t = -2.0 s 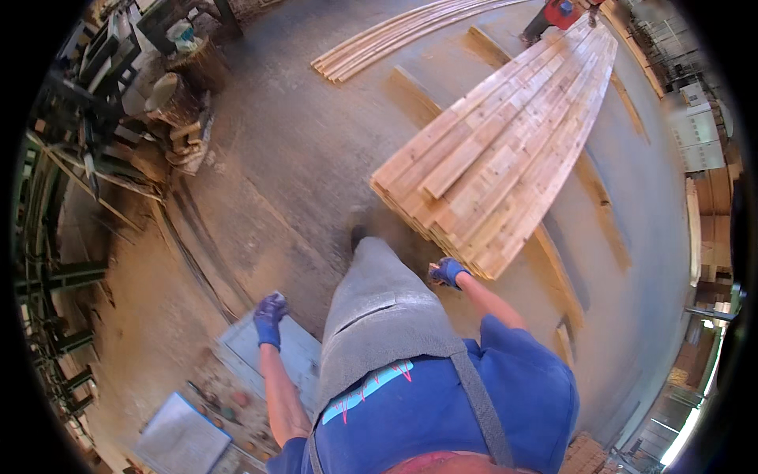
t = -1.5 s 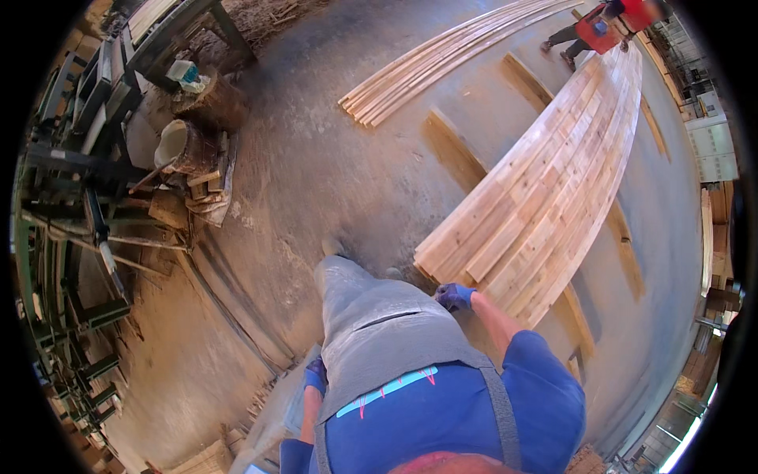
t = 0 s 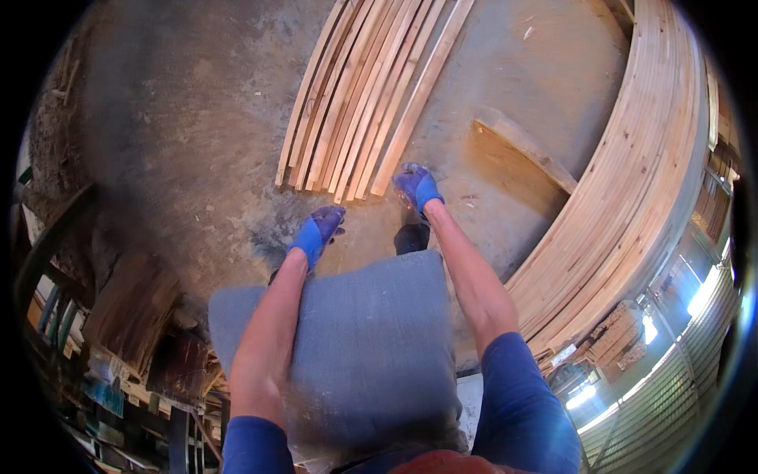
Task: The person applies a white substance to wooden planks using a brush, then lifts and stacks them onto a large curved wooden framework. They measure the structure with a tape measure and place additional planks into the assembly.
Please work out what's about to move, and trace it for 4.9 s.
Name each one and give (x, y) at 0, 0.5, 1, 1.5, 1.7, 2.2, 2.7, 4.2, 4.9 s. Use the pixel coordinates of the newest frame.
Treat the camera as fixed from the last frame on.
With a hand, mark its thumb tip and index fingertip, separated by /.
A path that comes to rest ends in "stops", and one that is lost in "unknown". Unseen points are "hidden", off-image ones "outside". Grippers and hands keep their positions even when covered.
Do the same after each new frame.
orange tape measure: (404, 193) (379, 187) (401, 199) (407, 198) (430, 204) (428, 205) (420, 203) (423, 204) (416, 206)
wide wooden plank: (424, 90) (400, 94) (426, 72) (448, 46) (481, 49) (478, 45) (472, 44) (475, 51) (466, 54)
thin wooden strip: (301, 92) (301, 92) (301, 92) (331, 25) (330, 21) (310, 4) outside (279, 8) (279, 8)
thin wooden strip: hidden hidden hidden hidden hidden hidden hidden outside (361, 1)
thin wooden strip: hidden hidden hidden hidden hidden hidden hidden (370, 24) (394, 12)
left hand: (342, 209)/(341, 213) (331, 196)/(345, 201) (350, 204)/(353, 208) (315, 162)/(302, 155) (330, 177)/(322, 170) (266, 157)/(259, 156) (292, 152)/(281, 150) (331, 117)/(314, 107) (358, 149)/(343, 145)
right hand: (393, 178)/(396, 177) (368, 169)/(370, 169) (390, 181)/(392, 185) (397, 181)/(405, 188) (425, 191)/(427, 196) (423, 192)/(425, 197) (416, 193)/(416, 193) (420, 193)/(421, 196) (413, 195)/(412, 189)

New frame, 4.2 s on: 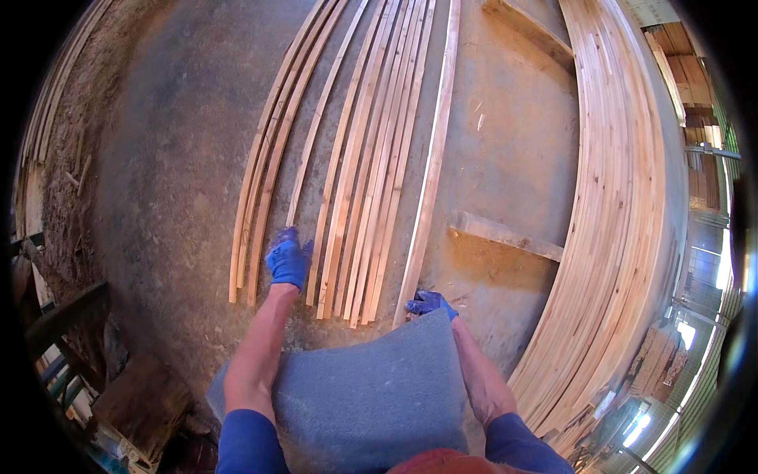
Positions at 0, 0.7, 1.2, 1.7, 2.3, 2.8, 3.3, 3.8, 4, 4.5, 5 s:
orange tape measure: (413, 315) (407, 318) (430, 352) outside outside outside outside outside outside outside outside
wide wooden plank: (436, 154) (428, 160) (443, 171) (477, 259) (474, 342) (530, 273) (513, 69) (631, 88) (468, 127) (491, 351) (659, 254)
thin pale wooden strip: hidden (361, 160) (355, 174) (397, 253) (409, 342) (493, 291) (500, 40) hidden (533, 71) hidden (624, 272)
thin wooden strip: (311, 136) (293, 159) stops
left hand: (314, 245)/(299, 236) (344, 271)/(331, 269) (340, 294)/(336, 284) (372, 446)/(393, 427) outside outside outside outside outside outside outside
right hand: (408, 305)/(411, 308) (403, 308)/(401, 303) (416, 337)/(412, 331) outside outside outside outside unknown

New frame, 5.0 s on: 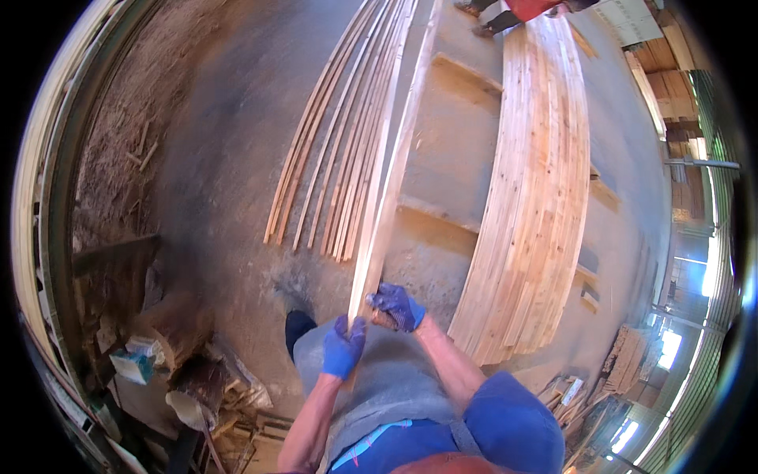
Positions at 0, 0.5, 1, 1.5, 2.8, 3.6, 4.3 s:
orange tape measure: (383, 319) (389, 320) (399, 321) (402, 318) (391, 335) (355, 374) (338, 377)
wide wooden plank: (399, 166) (402, 171) (415, 171) (415, 160) (431, 119) (386, 174) (361, 177)
thin pale wooden strip: (380, 166) (383, 168) (377, 166) (383, 159) (417, 117) (370, 172) (343, 175)
left hand: (359, 319)/(353, 322) (350, 321)/(366, 329) (343, 317)/(357, 329) (358, 319)/(364, 330) (344, 333)/(344, 341) (307, 372)/(311, 376) (293, 383)/(296, 386)
right hand: (370, 307)/(373, 301) (375, 304)/(378, 300) (383, 302)/(387, 307) (388, 301)/(395, 305) (374, 311)/(373, 312) (333, 351)/(335, 342) (315, 360)/(317, 353)

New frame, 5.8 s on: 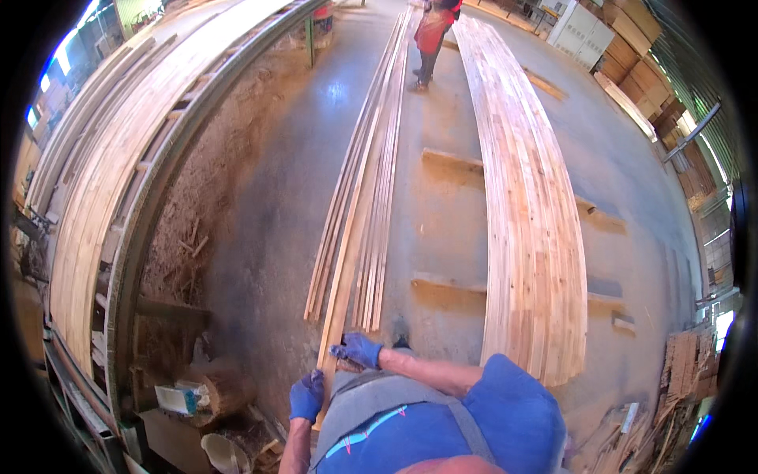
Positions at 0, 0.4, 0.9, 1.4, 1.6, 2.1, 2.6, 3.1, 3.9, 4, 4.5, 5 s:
orange tape measure: (348, 365) (350, 367) (352, 363) (379, 368) (380, 371) (331, 352) (333, 355) (337, 352) (368, 358) (370, 359) (373, 360) (387, 366)
wide wooden plank: (361, 207) (358, 224) (354, 229) (350, 278) (349, 284) (350, 263) (340, 252) (341, 253) (349, 281) (351, 284) (356, 293) (358, 272)
thin pale wooden strip: (352, 207) (350, 224) (346, 229) (342, 278) (342, 283) (344, 261) (335, 250) (335, 252) (343, 280) (344, 283) (348, 291) (350, 271)
left hand: (318, 372)/(318, 379) (320, 378)/(321, 385) (319, 374)/(324, 385) (324, 378)/(327, 387) (325, 377)/(330, 383) (330, 376)/(334, 380) (332, 375)/(320, 356) (333, 372)/(324, 349) (331, 372)/(327, 353) (331, 371)/(326, 353) (332, 373)/(327, 354) (330, 372)/(325, 359)
right hand: (331, 348)/(345, 355) (332, 351)/(341, 356) (333, 348)/(340, 352) (378, 375)/(368, 366) (383, 377)/(374, 370) (333, 360)/(327, 344) (336, 360)/(335, 349) (343, 358)/(340, 347) (372, 362)/(363, 351) (373, 362)/(365, 352) (375, 363)/(369, 353) (379, 367)/(375, 361)

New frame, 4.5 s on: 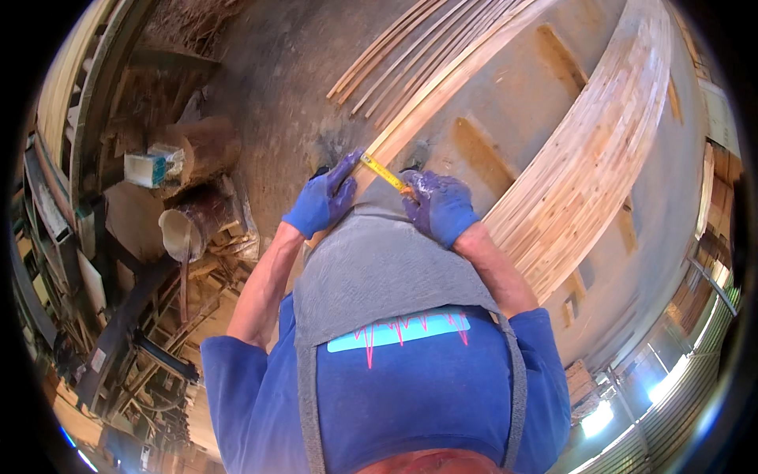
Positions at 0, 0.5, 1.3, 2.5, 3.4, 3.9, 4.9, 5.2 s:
orange tape measure: (410, 192) (414, 203) (421, 149) (426, 121) hidden hidden hidden (416, 120)
wide wooden plank: (436, 101) (447, 78) (485, 50) (461, 57) (438, 75) (403, 55) (411, 50) (412, 48)
thin pale wooden strip: (429, 92) (438, 71) (476, 43) (455, 52) (433, 72) (397, 50) (406, 46) (407, 44)
left hand: (350, 183)/(355, 155) (347, 179)/(347, 160) (366, 162)/(365, 159) (386, 130)/(383, 134) (394, 106)/(391, 109) (374, 80)/(368, 87) stops
right hand: (411, 197)/(409, 180) (407, 201)/(403, 189) (415, 119)/(418, 134) (419, 99)/(423, 112) (405, 112)/(407, 109) (403, 110)/(406, 108) (408, 108)/(412, 111) (412, 105)/(418, 110)

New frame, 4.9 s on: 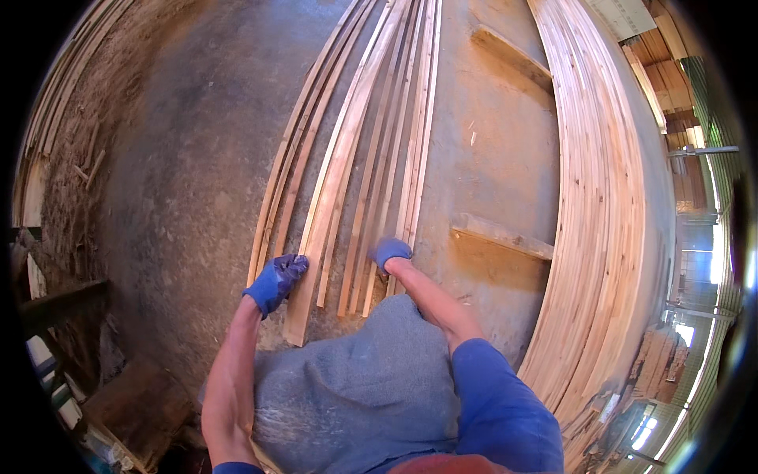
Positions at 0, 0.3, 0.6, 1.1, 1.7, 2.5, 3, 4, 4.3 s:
orange tape measure: hidden (398, 271) (402, 273) (377, 278) (367, 273) (377, 271) (381, 273) (380, 267) (390, 270)
wide wooden plank: (339, 166) (339, 161) (346, 159) (369, 155) (364, 179) (377, 164) (380, 161) (382, 153) (389, 155)
thin pale wooden strip: (326, 164) (327, 158) (333, 156) (355, 152) (351, 177) (364, 163) (368, 159) (368, 153) (374, 155)
thin pale wooden strip: (411, 154) (402, 153) (408, 147) (387, 147) (381, 166) (360, 171) (362, 168) (352, 159) (337, 161)
left hand: (308, 259)/(306, 275) (310, 259)/(308, 274) (317, 259)/(315, 273) (333, 263)/(334, 276) (338, 265)/(337, 278) (348, 274)/(335, 278) (352, 273)/(333, 283) (325, 257)/(319, 277) (310, 252)/(315, 266)
right hand: (377, 253)/(383, 252) (383, 252)/(392, 251) (386, 252)/(391, 254) (360, 254)/(363, 256) (357, 243)/(354, 253) (348, 250)/(353, 260) (349, 249)/(364, 262) (358, 245)/(352, 245) (367, 247)/(358, 243)

